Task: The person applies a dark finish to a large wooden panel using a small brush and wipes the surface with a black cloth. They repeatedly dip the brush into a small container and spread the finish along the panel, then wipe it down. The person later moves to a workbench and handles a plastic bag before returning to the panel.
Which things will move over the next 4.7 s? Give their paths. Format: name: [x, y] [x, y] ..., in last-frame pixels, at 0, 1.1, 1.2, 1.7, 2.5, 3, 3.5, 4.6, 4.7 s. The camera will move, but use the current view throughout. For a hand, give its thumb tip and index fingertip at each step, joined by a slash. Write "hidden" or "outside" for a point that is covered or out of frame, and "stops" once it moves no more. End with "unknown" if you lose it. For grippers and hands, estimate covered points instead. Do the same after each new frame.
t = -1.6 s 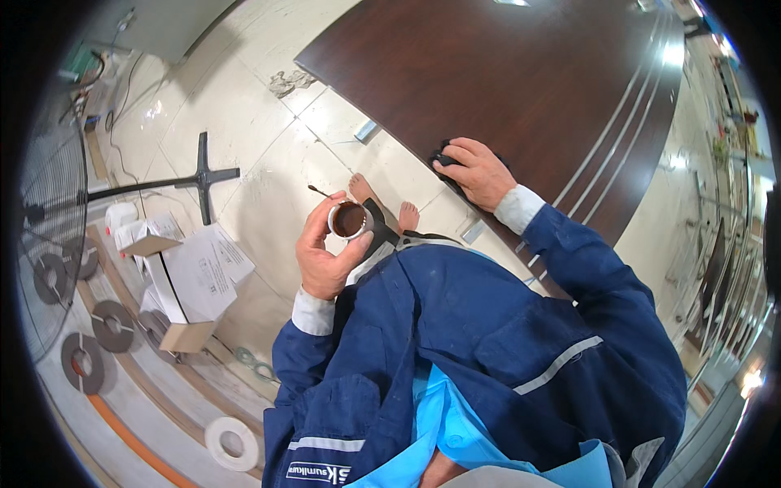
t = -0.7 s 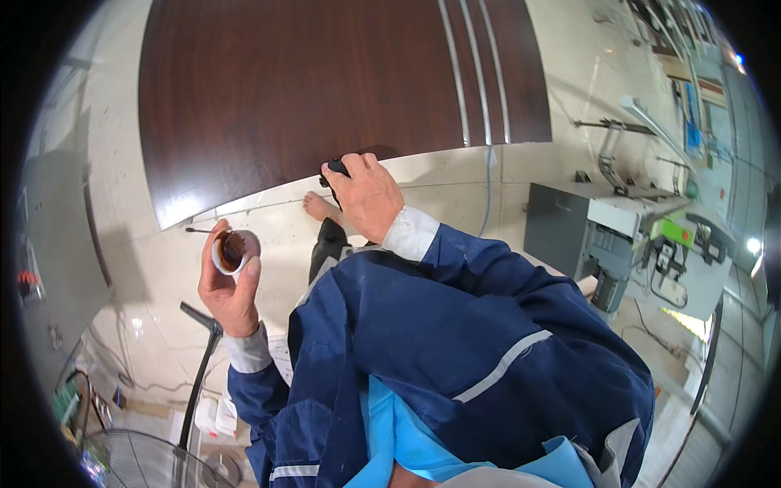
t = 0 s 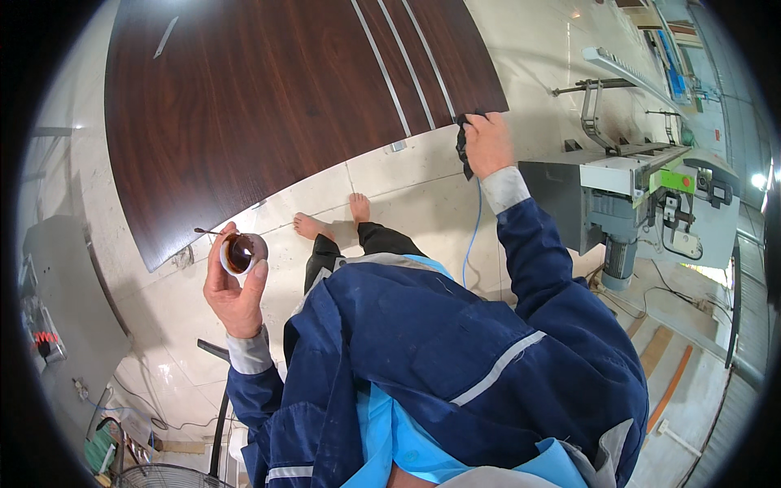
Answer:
small white cup of dark finish: [243, 254] [282, 247] [285, 250] [363, 277] [428, 263] [435, 267] [437, 269] stops
thin swab brush with stained tips: [212, 232] [246, 234] [247, 239] [330, 287] [397, 280] [404, 284] [406, 287] stops
black cloth: [466, 142] [419, 123] [417, 122] [425, 60] [449, 120] [450, 121] [446, 121] [451, 126] [451, 127]
left hand: [260, 264]/[227, 229] [304, 254]/[264, 229] [306, 254]/[267, 231] [382, 267]/[337, 272] [446, 254]/[402, 264] [453, 258]/[409, 268] [454, 258]/[411, 271] stops
right hand: [468, 124]/[467, 116] [409, 135]/[408, 107] [409, 132]/[407, 106] [438, 72]/[426, 67] [433, 125]/[421, 118] [427, 121]/[419, 119] [419, 120]/[413, 113] [426, 123]/[423, 117] [426, 123]/[423, 117]

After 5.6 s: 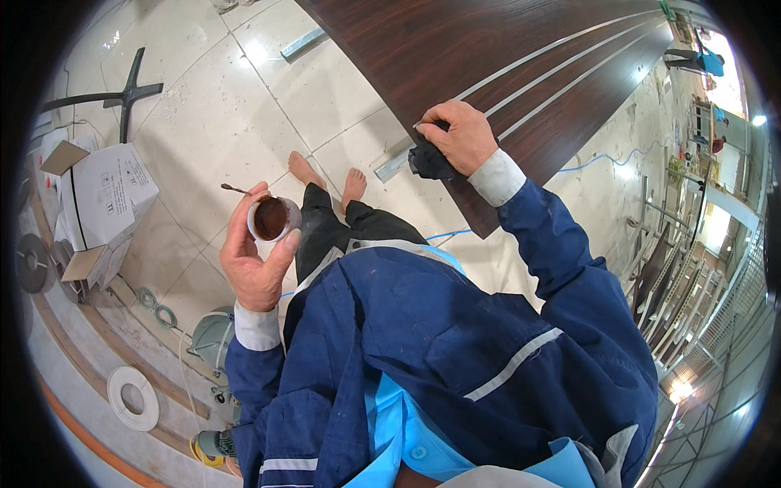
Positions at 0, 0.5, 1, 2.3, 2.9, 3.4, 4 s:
small white cup of dark finish: [273, 218] [267, 218] [267, 217] [289, 203] [280, 151] [157, 91] [122, 32]
thin swab brush with stained tips: [239, 190] [232, 190] [232, 189] [261, 166] [253, 112] [138, 77] [113, 23]
black cloth: [431, 160] [431, 155] [429, 153] [472, 185] [512, 146] outside outside
left hand: [293, 235]/[261, 191] [288, 233]/[256, 189] [288, 232]/[254, 188] [308, 219]/[281, 168] [298, 176]/[272, 119] [167, 101]/[155, 75] [126, 35]/[124, 22]
right hand: [425, 128]/[428, 127] [422, 123]/[426, 122] [420, 123]/[426, 121] [488, 181]/[492, 166] [522, 140]/[529, 132] outside outside

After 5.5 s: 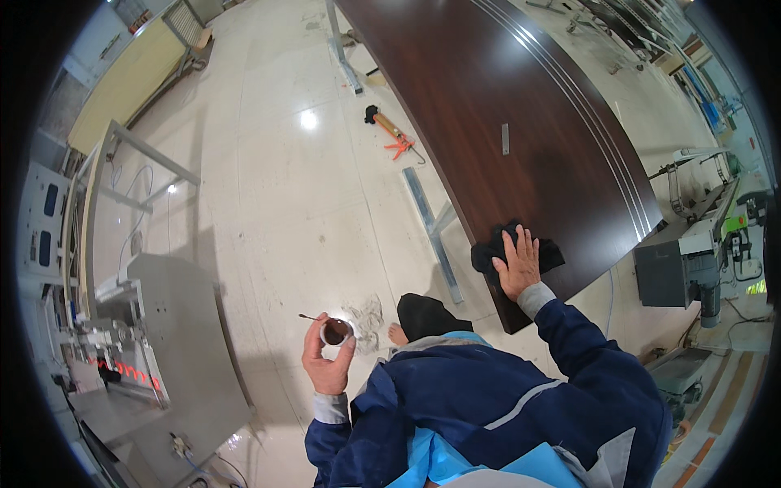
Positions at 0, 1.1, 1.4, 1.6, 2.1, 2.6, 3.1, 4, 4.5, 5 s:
small white cup of dark finish: [336, 332] [250, 103] [244, 64] [258, 46] [273, 14] [261, 6] outside outside outside outside
thin swab brush with stained tips: [310, 317] [241, 94] [240, 55] [253, 39] [268, 11] [257, 3] outside outside outside outside
black cloth: [512, 254] [386, 69] [464, 78] [477, 77] [380, 4] outside outside stops
left hand: [352, 341]/[326, 318] [256, 107]/[251, 97] [248, 66]/[248, 60] [260, 50]/[260, 43] [275, 15]/[274, 13] [263, 7]/[262, 4] outside outside outside outside
right hand: [496, 259]/[506, 232] [407, 71]/[406, 62] [476, 84]/[489, 85] [468, 85]/[492, 91] [383, 11]/[391, 6] outside outside outside outside outside

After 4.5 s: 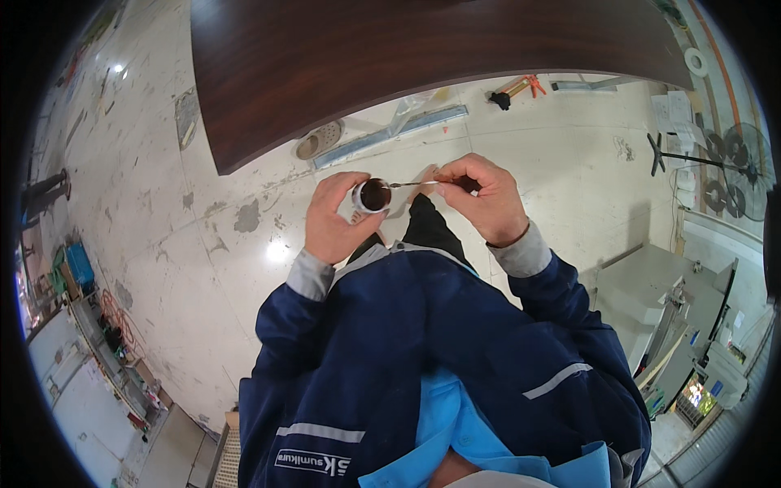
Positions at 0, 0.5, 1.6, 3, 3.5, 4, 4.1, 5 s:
small white cup of dark finish: [372, 196] [369, 181] [366, 191] [314, 228] [296, 238] [284, 249] [281, 253] hidden
thin swab brush with stained tips: [410, 184] [395, 175] [431, 110] [357, 127] [320, 143] [320, 145] [295, 157] [255, 177]
left hand: [378, 214]/[366, 180] [379, 196]/[366, 162] [379, 205]/[366, 169] [328, 241]/[310, 207] [308, 249]/[289, 218] [296, 259]/[274, 232] [295, 261]/[272, 235] unknown
right hand: [439, 189]/[435, 179] [411, 181]/[412, 176] [435, 113]/[439, 112] [363, 137]/[369, 133] [324, 152]/[330, 149] [321, 152]/[331, 149] [299, 162]/[309, 158] [257, 187]/[266, 185]

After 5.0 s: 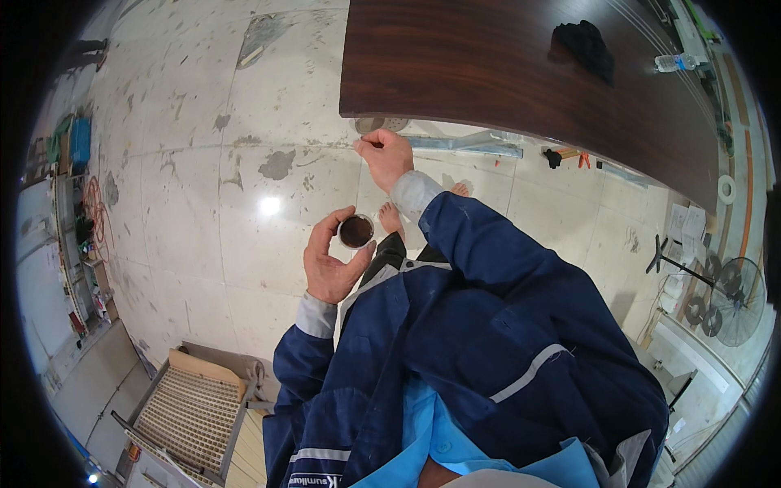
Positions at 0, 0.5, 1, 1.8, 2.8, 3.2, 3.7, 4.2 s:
small white cup of dark finish: hidden hidden [361, 236] [371, 236] [467, 214] [533, 195] [591, 175] [608, 175]
thin swab brush with stained tips: [355, 133] [363, 131] [348, 129] [398, 128] [572, 159] [580, 160] [581, 155] [618, 173]
right hand: [354, 143]/[361, 145] [360, 139]/[365, 140] [347, 142]/[346, 146] [392, 138]/[385, 140] [565, 162]/[566, 162] [577, 167]/[576, 165] [587, 170]/[583, 168] [618, 179]/[615, 177]

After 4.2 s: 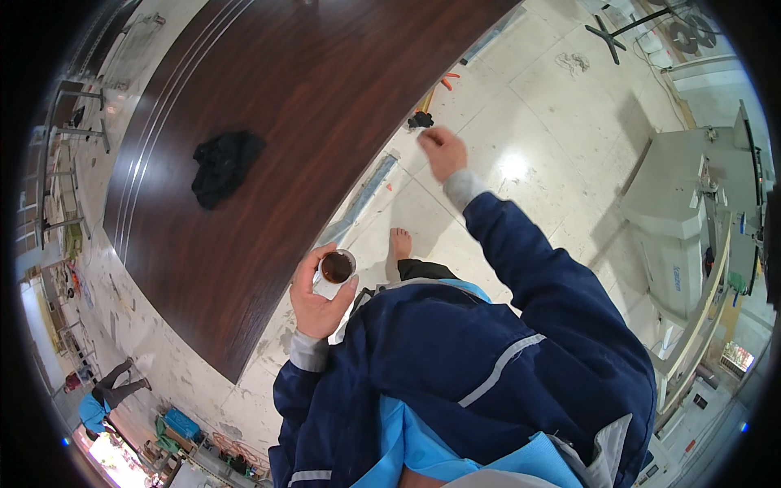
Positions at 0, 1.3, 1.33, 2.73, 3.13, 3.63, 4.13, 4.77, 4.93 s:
small white cup of dark finish: [336, 268] [324, 281] [321, 283] [335, 330] [329, 385] [310, 443] [292, 425] [308, 369] [319, 355]
thin swab brush with stained tips: [415, 134] [319, 244] [303, 248] [300, 332] [304, 393] [297, 450] [272, 427] [280, 374] [288, 360]
black cloth: [225, 166] [225, 166] [225, 166] [493, 58] [343, 200] [231, 388] [199, 321] [197, 297] [197, 297]
left hand: [351, 282]/[331, 250] [338, 294]/[321, 259] [335, 295]/[318, 260] [353, 333]/[319, 316] [346, 385]/[314, 376] [319, 442]/[299, 439] [301, 428]/[280, 415] [319, 369]/[292, 357] [333, 354]/[302, 342]
right hand: [420, 142]/[420, 139] [338, 235]/[332, 235] [324, 247]/[318, 247] [505, 58]/[496, 42] [356, 210]/[339, 197] [243, 389]/[241, 386] [214, 307]/[197, 279] [402, 124]/[407, 111] [398, 135]/[403, 121]

